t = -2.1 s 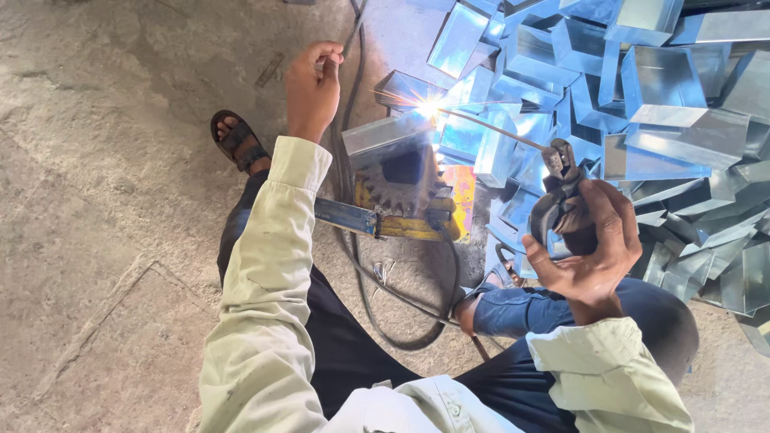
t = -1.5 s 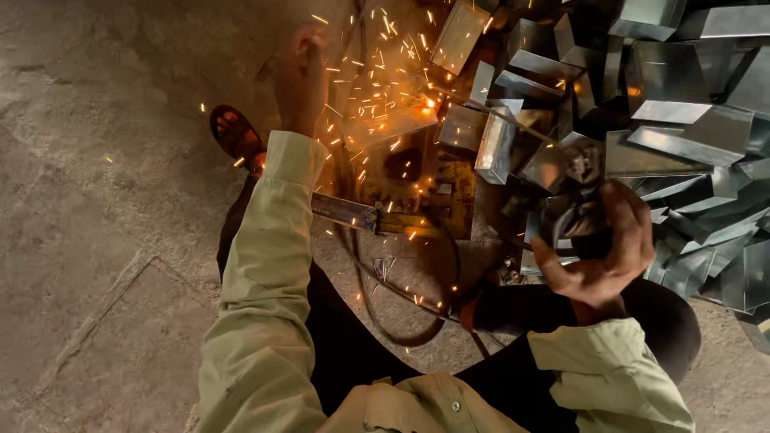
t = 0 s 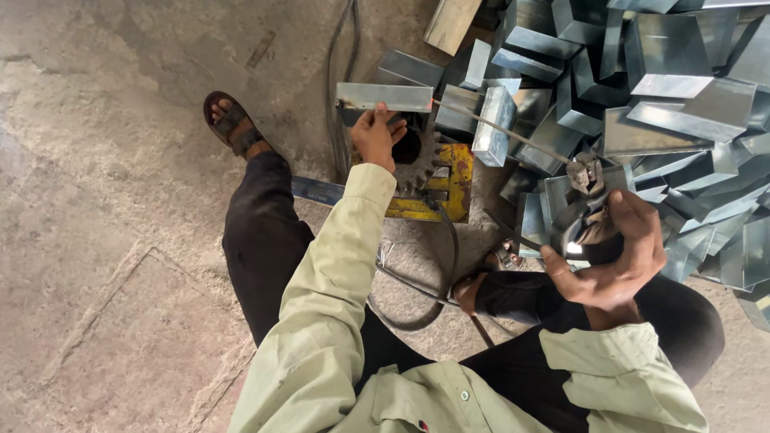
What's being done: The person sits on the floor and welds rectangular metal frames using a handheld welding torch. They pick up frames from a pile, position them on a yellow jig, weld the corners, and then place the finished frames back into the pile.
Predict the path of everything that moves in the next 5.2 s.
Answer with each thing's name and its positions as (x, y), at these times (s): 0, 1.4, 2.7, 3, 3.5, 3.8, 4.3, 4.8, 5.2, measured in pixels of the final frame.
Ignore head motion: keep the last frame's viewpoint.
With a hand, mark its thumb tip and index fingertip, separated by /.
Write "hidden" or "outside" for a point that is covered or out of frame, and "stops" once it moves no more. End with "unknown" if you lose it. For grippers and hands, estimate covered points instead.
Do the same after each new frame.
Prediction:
welding electrode holder with rod: (590, 214) (584, 213) (628, 194) (619, 188) (592, 221) (589, 223) (588, 217) (590, 217) (585, 212)
rectangular sheet-metal frame: (385, 103) (381, 100) (402, 122) (418, 130) (406, 132) stops
left hand: (381, 103)/(388, 106) (380, 105)/(384, 107) (399, 150)/(404, 148) (407, 115)/(415, 110) (396, 108)/(404, 95) (360, 54)/(365, 43) (360, 57)/(364, 48) (358, 61)/(362, 49) (364, 53)/(367, 46)
right hand: (552, 241)/(615, 197) (550, 244)/(601, 206) (588, 230)/(661, 186) (567, 207)/(638, 169) (555, 238)/(608, 187) (555, 241)/(600, 192) (552, 231)/(590, 197) (558, 231)/(604, 186) (555, 228)/(598, 184)

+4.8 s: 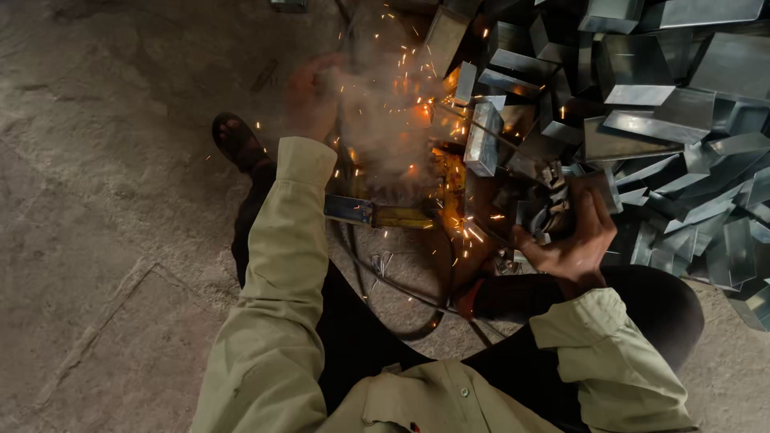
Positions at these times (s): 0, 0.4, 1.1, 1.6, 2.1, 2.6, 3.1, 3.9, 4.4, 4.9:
welding electrode holder with rod: (551, 207) (546, 203) (544, 200) (590, 185) (565, 190) (558, 205) (540, 208) (536, 211) (598, 204) (597, 195)
rectangular sheet-metal frame: (383, 136) (383, 136) (383, 136) (383, 136) (391, 132) (386, 138) (386, 138) (386, 138) (386, 138) (402, 102)
left hand: (334, 72)/(338, 62) (339, 65)/(342, 58) (337, 66)/(340, 59) (356, 83)/(356, 73) (387, 131)/(392, 111) (300, 60)/(293, 51) (302, 60)/(298, 52) (309, 64)/(304, 58) (371, 90)/(364, 80) (401, 102)/(395, 95)
right hand: (524, 221)/(561, 177) (521, 219)/(557, 176) (520, 223)/(556, 175) (581, 187)/(587, 177) (532, 212)/(576, 174) (525, 220)/(578, 178) (510, 224)/(553, 178) (510, 231)/(550, 190) (555, 227)/(618, 183) (557, 222)/(616, 183)

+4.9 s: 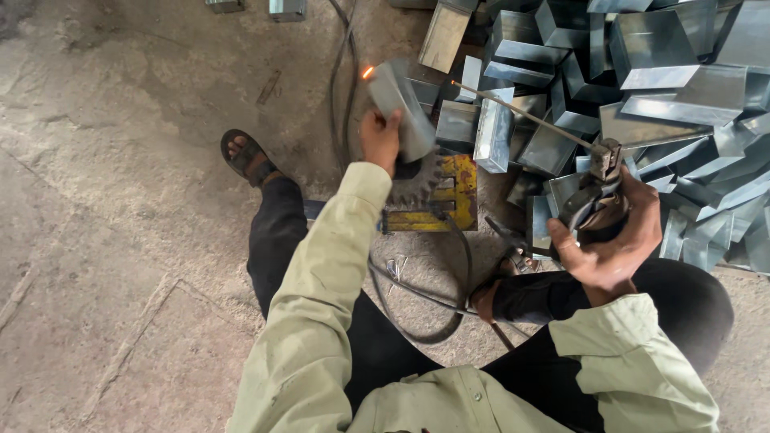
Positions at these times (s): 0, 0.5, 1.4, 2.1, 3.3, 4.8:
welding electrode holder with rod: (599, 192) (563, 239) (566, 236) (563, 233) (636, 206) (708, 206)
rectangular sheet-metal frame: (401, 111) (398, 125) (398, 125) (394, 128) (382, 137) (473, 144)
rectangular sheet-metal frame: (493, 135) (493, 135) (493, 135) (493, 135) (493, 135) (465, 135)
left hand: (401, 110)/(394, 104) (389, 127)/(396, 128) (383, 126)/(390, 129) (390, 125)/(393, 129) (373, 121)/(371, 121) (460, 139)/(458, 145)
right hand: (559, 222)/(619, 179) (538, 254)/(575, 223) (544, 256)/(590, 209) (537, 257)/(570, 226) (592, 231)/(656, 190) (643, 219)/(725, 205)

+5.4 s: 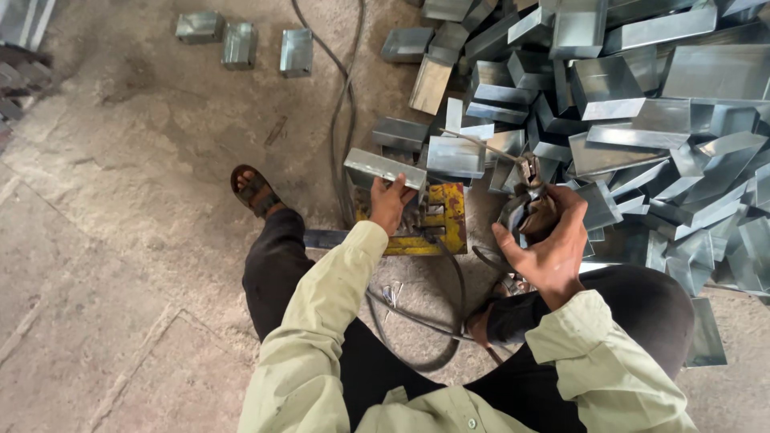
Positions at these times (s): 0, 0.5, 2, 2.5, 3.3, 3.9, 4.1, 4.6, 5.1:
welding electrode holder with rod: (531, 202) (525, 208) (516, 211) (514, 208) (480, 195) (433, 182) (434, 179) (426, 179) (432, 179)
rectangular sheet-metal frame: (385, 173) (373, 162) (360, 153) stops
left hand: (401, 175)/(397, 170) (392, 162)/(396, 164) (311, 132)/(306, 132) (310, 132)/(307, 131) (280, 133)/(277, 131) (262, 133)/(258, 132) stops
right hand: (498, 226)/(554, 190) (498, 234)/(546, 192) (498, 238)/(534, 196) (492, 239)/(530, 192) (463, 225)/(499, 178) (424, 211)/(441, 166) (425, 212)/(444, 163) (417, 215)/(433, 164) (424, 209)/(441, 162)

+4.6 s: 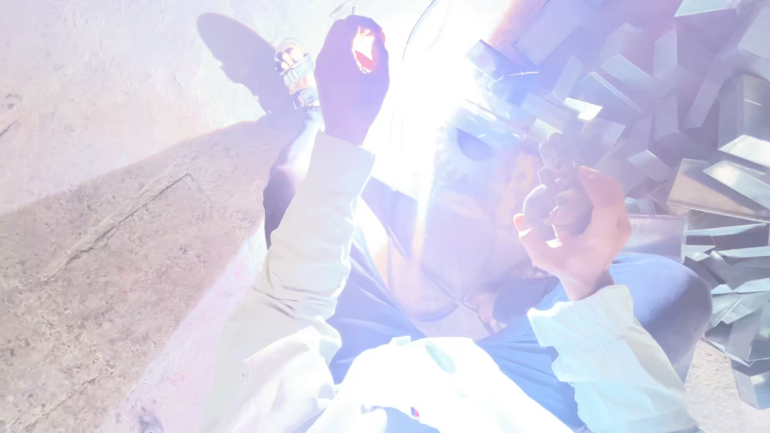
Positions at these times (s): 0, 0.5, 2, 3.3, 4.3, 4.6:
welding electrode holder with rod: (557, 186) (559, 187) (730, 163) (727, 199) (596, 260) (597, 258)
left hand: (377, 36)/(376, 31) (381, 33)/(379, 29) (475, 149)/(462, 141) (493, 105)/(506, 96) (458, 71)/(461, 58) (456, 68)/(460, 54)
right hand: (520, 219)/(578, 175) (526, 212)/(586, 175) (679, 185)/(751, 169) (718, 210)/(737, 192) (551, 265)/(631, 256) (548, 262)/(625, 252)

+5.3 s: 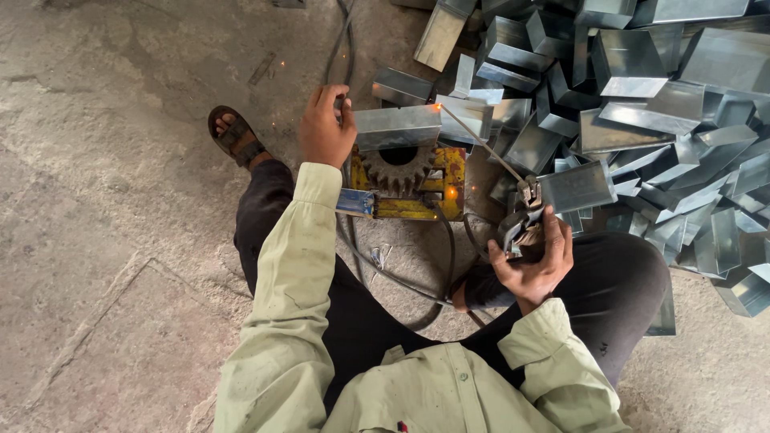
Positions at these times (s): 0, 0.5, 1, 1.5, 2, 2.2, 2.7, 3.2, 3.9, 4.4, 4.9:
welding electrode holder with rod: (526, 223) (526, 229) (549, 222) (483, 174) (578, 142) (597, 148) (605, 157) (558, 194) (563, 196) (562, 203) (557, 199)
rectangular sheet-metal frame: (395, 127) (395, 127) (395, 127) (395, 127) (411, 140) (413, 147) (395, 119) (384, 110) (388, 108) stops
left hand: (347, 100)/(345, 92) (351, 106)/(349, 92) (352, 103)/(350, 91) (264, 97)/(260, 88) (399, 136)/(389, 105) (411, 140)/(398, 132) (388, 115)/(387, 114) (387, 110)/(387, 108) stops
right hand: (492, 240)/(517, 221) (492, 242)/(548, 213) (509, 243)/(574, 207) (465, 212)/(498, 160) (530, 189)/(603, 139) (547, 196)/(625, 146) (554, 202)/(637, 158) (534, 227)/(581, 182) (535, 231)/(593, 190) (534, 231)/(586, 189) (530, 230)/(581, 187)

